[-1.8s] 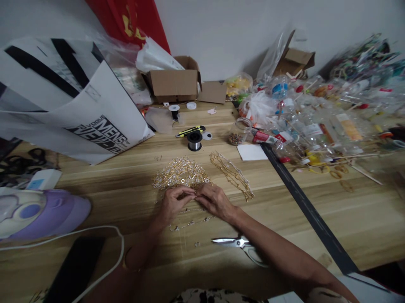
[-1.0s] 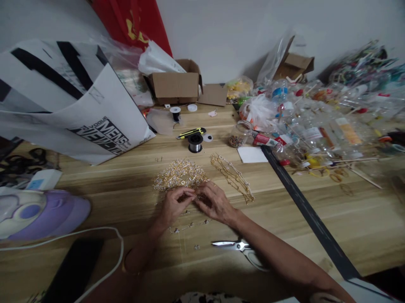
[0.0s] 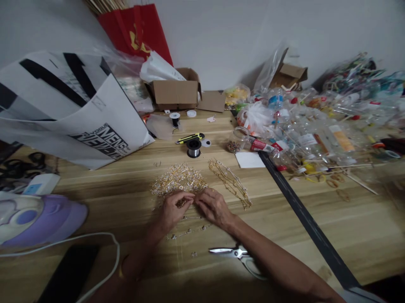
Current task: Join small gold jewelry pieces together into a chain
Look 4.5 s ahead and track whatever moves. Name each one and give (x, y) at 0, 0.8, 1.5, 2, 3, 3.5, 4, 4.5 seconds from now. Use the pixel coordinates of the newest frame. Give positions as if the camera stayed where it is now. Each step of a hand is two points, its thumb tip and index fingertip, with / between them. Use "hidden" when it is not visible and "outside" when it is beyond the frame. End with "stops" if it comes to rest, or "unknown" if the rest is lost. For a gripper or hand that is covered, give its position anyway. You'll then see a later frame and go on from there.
left hand: (192, 199)/(194, 198) (191, 198)/(195, 197) (193, 197)/(196, 198) (192, 196)/(192, 199) (199, 193)/(197, 195) stops
right hand: (198, 202)/(194, 204) (206, 189)/(205, 189) stops

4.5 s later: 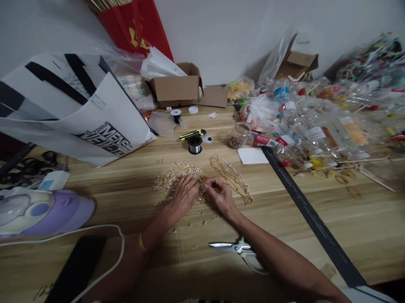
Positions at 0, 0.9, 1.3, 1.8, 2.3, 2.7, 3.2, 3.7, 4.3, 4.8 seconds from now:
right hand: (205, 185)/(205, 187) (205, 188)/(204, 190) (202, 193)/(200, 196) (200, 196)/(198, 197) stops

